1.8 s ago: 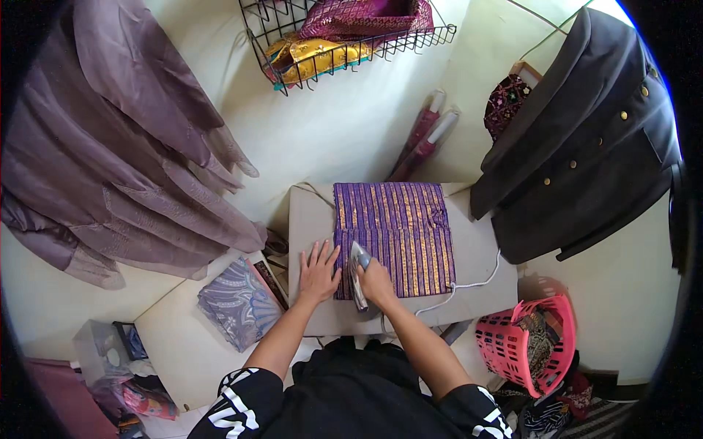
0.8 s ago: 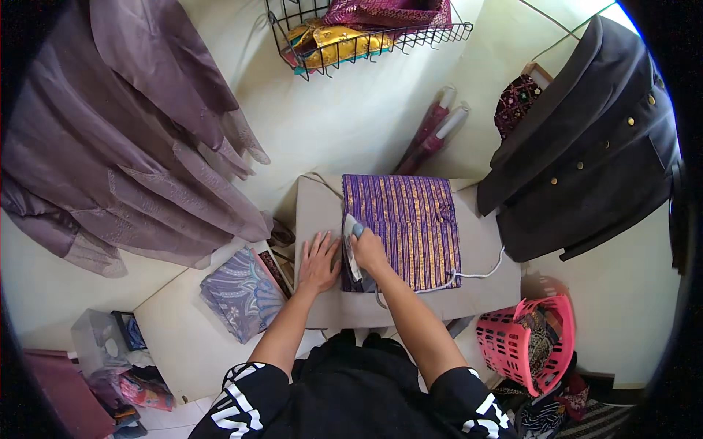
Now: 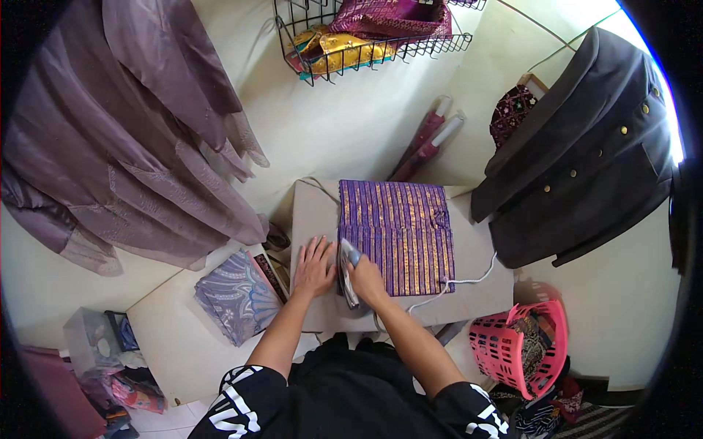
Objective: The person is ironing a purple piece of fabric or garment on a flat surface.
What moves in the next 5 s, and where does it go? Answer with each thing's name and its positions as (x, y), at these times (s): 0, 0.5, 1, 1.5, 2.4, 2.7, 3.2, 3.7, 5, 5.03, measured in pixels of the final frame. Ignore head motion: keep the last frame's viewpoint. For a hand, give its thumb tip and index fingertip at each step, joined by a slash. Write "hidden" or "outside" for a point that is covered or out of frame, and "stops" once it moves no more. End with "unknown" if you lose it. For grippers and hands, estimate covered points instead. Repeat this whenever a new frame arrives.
clothes iron with blue-gray handle: (351, 269) (362, 261) (377, 255) (395, 255) (419, 269) (425, 255) (436, 257) stops
left hand: (333, 267)/(332, 242) (339, 272)/(340, 246) (363, 264)/(365, 238) (366, 269)/(370, 244) (362, 270)/(365, 245) (368, 270)/(367, 243) (411, 268)/(414, 244) stops
right hand: (349, 261)/(360, 261) (361, 254)/(372, 255) (375, 250)/(386, 251) (395, 248)/(404, 251) (418, 261)/(427, 264) (425, 250)/(433, 254) (436, 254)/(443, 257) (445, 252)/(450, 256) stops

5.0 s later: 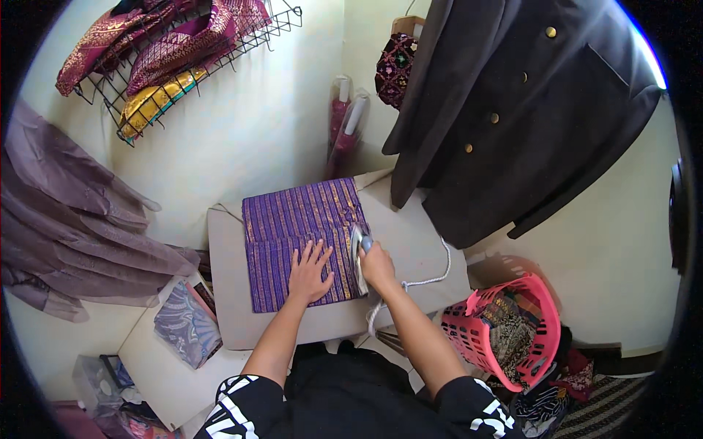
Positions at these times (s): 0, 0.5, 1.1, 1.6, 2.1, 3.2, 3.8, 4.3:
clothes iron with blue-gray handle: (362, 255) (357, 252) (353, 252) (349, 258) (352, 277) (364, 265) stops
right hand: (361, 250)/(373, 250) (355, 247)/(367, 247) (351, 247)/(363, 245) (346, 252)/(358, 251) (348, 274)/(361, 269) (362, 260)/(373, 259) (369, 265)/(381, 266) (364, 261)/(376, 261)

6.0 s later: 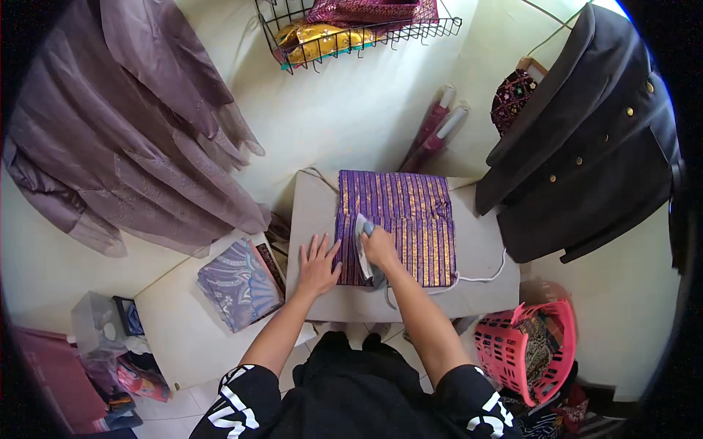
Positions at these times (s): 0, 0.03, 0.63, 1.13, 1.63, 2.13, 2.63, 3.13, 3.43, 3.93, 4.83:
clothes iron with blue-gray handle: (366, 243) (365, 242) (349, 239) (344, 239) (346, 263) (363, 265) (394, 258) (423, 257) (431, 266) (446, 266) (450, 243)
left hand: (339, 265)/(336, 240) (337, 265)/(336, 240) (332, 263)/(332, 237) (331, 263)/(330, 236) (331, 264)/(331, 238) (342, 267)/(343, 240) (351, 267)/(354, 241) (371, 261)/(368, 235) (405, 261)/(405, 235) unknown
right hand: (362, 237)/(373, 239) (362, 237)/(372, 239) (350, 232)/(362, 234) (343, 233)/(354, 234) (346, 258)/(359, 259) (364, 258)/(375, 259) (392, 254)/(403, 255) (418, 251)/(429, 253) (427, 261)/(436, 262) (442, 261)/(449, 265) (446, 238)/(452, 242)

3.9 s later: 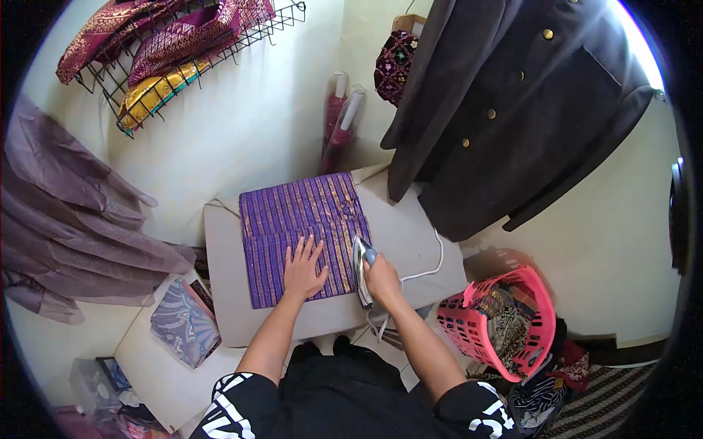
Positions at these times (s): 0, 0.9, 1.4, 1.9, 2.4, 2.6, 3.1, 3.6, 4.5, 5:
clothes iron with blue-gray handle: (365, 267) (366, 240) (379, 256) (429, 214) (428, 230) stops
right hand: (365, 260)/(375, 261) (364, 235)/(374, 236) (380, 244)/(386, 253) (444, 216)/(430, 222) (439, 244)/(439, 238) (425, 254)/(438, 248) (352, 239)/(362, 220) (333, 230)/(344, 203) (344, 224)/(363, 204) (352, 221)/(362, 203)

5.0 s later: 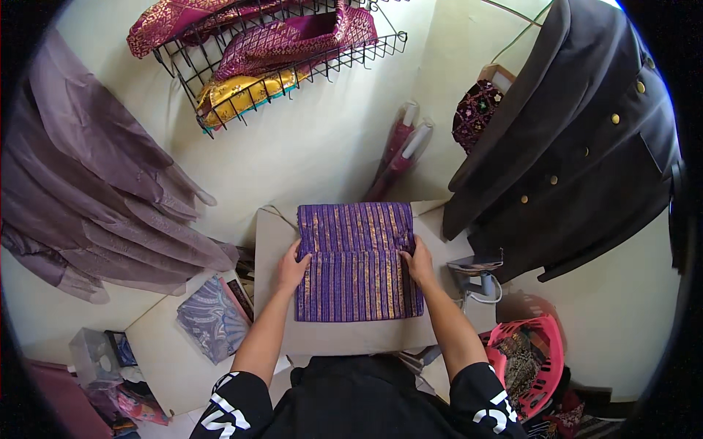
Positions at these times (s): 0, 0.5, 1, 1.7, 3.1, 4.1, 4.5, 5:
clothes iron with blue-gray handle: (475, 275) (475, 275) (475, 275) (475, 275) (476, 273) (329, 270) (317, 270) (323, 263)
left hand: (310, 257)/(300, 240) (306, 252)/(297, 239) (301, 242)/(298, 234) (299, 299)/(290, 292) unknown
right hand: (402, 251)/(414, 234) (408, 248)/(415, 238) (420, 234)/(425, 230) (414, 290)/(425, 283) (474, 269)/(477, 269) (334, 269)/(336, 254) (325, 268)/(329, 253) (328, 263)/(334, 252)

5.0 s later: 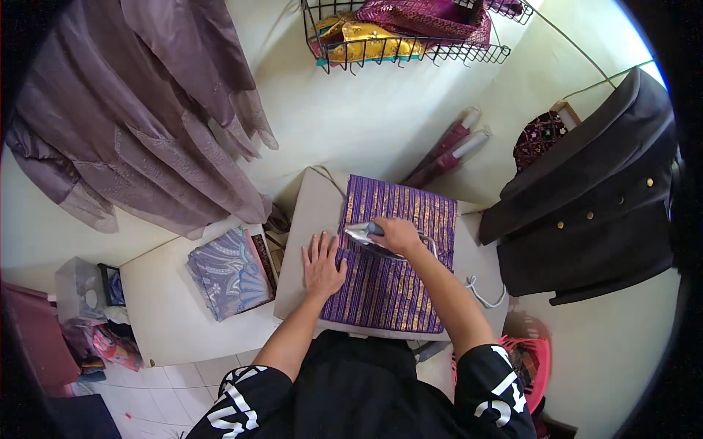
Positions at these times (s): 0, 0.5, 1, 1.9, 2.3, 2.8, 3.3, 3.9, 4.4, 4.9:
clothes iron with blue-gray handle: (375, 236) (399, 236) (412, 247) (448, 239) (440, 237) (442, 241) (443, 236) (447, 223) stops
right hand: (370, 238)/(377, 228) (393, 236)/(399, 226) (401, 247)/(405, 235) (442, 233)/(451, 229) (428, 239)/(437, 234) (427, 244)/(436, 237) (435, 233)/(444, 234) (439, 215)/(447, 218) stops

